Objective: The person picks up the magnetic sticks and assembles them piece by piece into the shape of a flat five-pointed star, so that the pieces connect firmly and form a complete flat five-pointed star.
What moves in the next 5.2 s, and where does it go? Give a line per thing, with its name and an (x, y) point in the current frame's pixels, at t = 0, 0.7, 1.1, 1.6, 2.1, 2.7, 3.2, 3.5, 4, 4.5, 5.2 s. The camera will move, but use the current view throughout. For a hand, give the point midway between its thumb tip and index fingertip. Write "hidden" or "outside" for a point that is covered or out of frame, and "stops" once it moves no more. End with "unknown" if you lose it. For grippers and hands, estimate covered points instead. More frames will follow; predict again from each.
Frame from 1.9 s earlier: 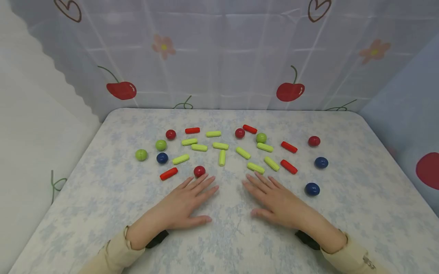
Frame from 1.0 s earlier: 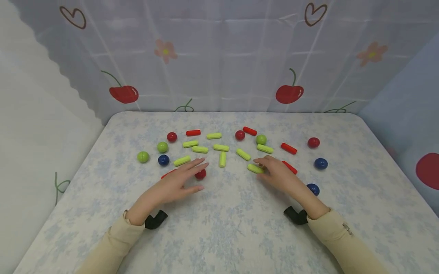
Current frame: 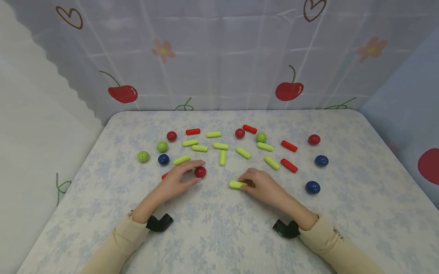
red magnetic ball: (200, 172) (200, 173) (202, 174) (214, 180) (219, 182) (219, 181) (220, 182) (221, 183) (221, 184) (222, 182) (228, 172)
yellow-green magnetic stick: (223, 158) (223, 158) (223, 158) (223, 158) (223, 158) (223, 158) (223, 158) (223, 158) (223, 156) (217, 163) (213, 175)
left hand: (205, 172) (205, 174) (206, 175) (218, 180) (223, 183) (223, 181) (221, 176) (222, 157) (228, 157) (220, 164) (218, 176)

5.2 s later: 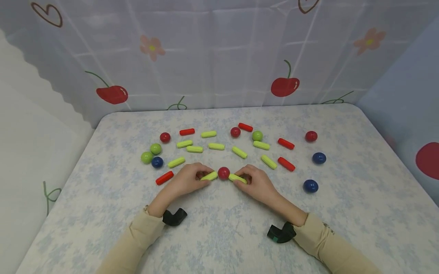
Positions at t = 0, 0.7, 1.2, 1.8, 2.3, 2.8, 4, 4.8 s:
yellow-green magnetic stick: (237, 179) (239, 191) (239, 195) (238, 196) (238, 196) (238, 196) (236, 193) (240, 209)
red magnetic ball: (224, 174) (228, 178) (231, 180) (232, 180) (233, 180) (233, 180) (235, 176) hidden
yellow-green magnetic stick: (209, 177) (214, 177) (216, 178) (217, 177) (217, 177) (218, 177) (220, 174) (231, 183)
blue magnetic ball: (157, 162) (157, 162) (157, 162) (157, 162) (159, 163) (180, 162) (205, 171) (218, 176)
left hand: (214, 178) (218, 178) (220, 179) (192, 154) (167, 163) (187, 163) (210, 172) (218, 172)

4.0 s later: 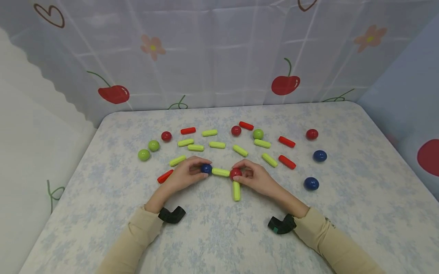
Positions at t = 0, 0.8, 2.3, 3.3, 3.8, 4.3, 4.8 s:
yellow-green magnetic stick: (237, 191) (241, 207) (242, 206) (244, 216) stops
red magnetic ball: (236, 174) hidden hidden (254, 201) stops
yellow-green magnetic stick: (221, 172) (232, 182) (233, 180) (243, 191) stops
blue magnetic ball: (206, 169) (219, 174) (220, 172) (232, 175) stops
red magnetic stick: (165, 177) (165, 177) (206, 174) (217, 174) stops
green magnetic ball: (144, 155) (144, 155) (144, 155) (144, 155) (144, 155) (144, 154) (169, 161)
left hand: (211, 170) (219, 170) (208, 176) (213, 171) (156, 144) (151, 153) (176, 152)

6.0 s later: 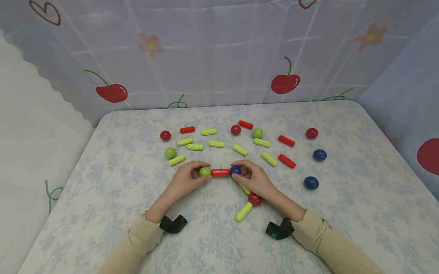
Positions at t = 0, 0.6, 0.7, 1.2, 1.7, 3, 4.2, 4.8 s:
yellow-green magnetic stick: (244, 212) (243, 220) (243, 220) (243, 220) (243, 220) (243, 220) (242, 219) (241, 223)
red magnetic ball: (255, 199) (258, 210) (258, 210) (258, 210) (258, 210) (258, 210) (257, 210) (257, 217)
yellow-green magnetic stick: (244, 187) (251, 196) (251, 196) (251, 196) (251, 197) (251, 196) (252, 196) (254, 199)
blue magnetic ball: (235, 171) (242, 176) (242, 176) (243, 176) (243, 176) (244, 176) (244, 175) hidden
red magnetic stick: (220, 173) (229, 175) (229, 175) (230, 174) (230, 174) (231, 173) (231, 172) (235, 173)
green magnetic ball: (204, 173) (214, 172) (214, 172) (215, 170) (215, 171) (216, 169) (217, 167) (223, 166)
yellow-green magnetic stick: (177, 161) (177, 161) (177, 161) (178, 161) (178, 161) (205, 177) (211, 182) (214, 176)
left hand: (212, 172) (217, 172) (217, 172) (199, 159) (187, 160) (211, 173) (216, 172) (220, 169)

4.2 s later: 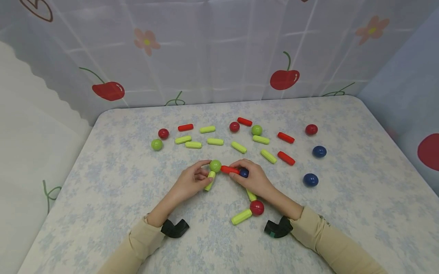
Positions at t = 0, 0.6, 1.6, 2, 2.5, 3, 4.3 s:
yellow-green magnetic stick: (241, 217) (240, 221) (238, 222) (238, 221) (236, 223) stops
red magnetic ball: (257, 208) (256, 215) (256, 217) (256, 217) (254, 221) stops
blue magnetic ball: (244, 174) hidden hidden hidden (252, 187) stops
red magnetic stick: (230, 170) (234, 171) (236, 171) (236, 170) (239, 171) (241, 178) (242, 180)
green magnetic ball: (215, 166) (221, 165) (224, 165) (224, 164) (228, 163) stops
yellow-green magnetic stick: (210, 180) (213, 174) (213, 176) (214, 175) (216, 173) (216, 171) (218, 175)
green magnetic ball: (157, 145) (157, 145) (155, 145) (166, 154) (197, 178) (202, 183) (208, 187)
left hand: (214, 170) (218, 168) (164, 143) (174, 154) (202, 175) (208, 178) (212, 185)
right hand: (231, 171) (224, 166) (227, 166) (227, 165) (229, 164) stops

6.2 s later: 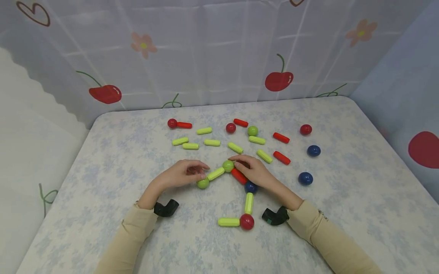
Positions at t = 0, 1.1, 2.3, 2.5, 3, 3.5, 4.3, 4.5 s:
yellow-green magnetic stick: (228, 222) (229, 223) (225, 219) (226, 219) (223, 218) stops
red magnetic ball: (247, 221) (247, 223) (243, 222) (244, 222) (240, 222) stops
green magnetic ball: (203, 183) (205, 181) (207, 175) stops
yellow-green magnetic stick: (191, 146) (187, 161) (206, 191) (206, 191) (207, 189) stops
left hand: (208, 171) (193, 161) (209, 178) (210, 178) (208, 177) (182, 139) (175, 122) (174, 124)

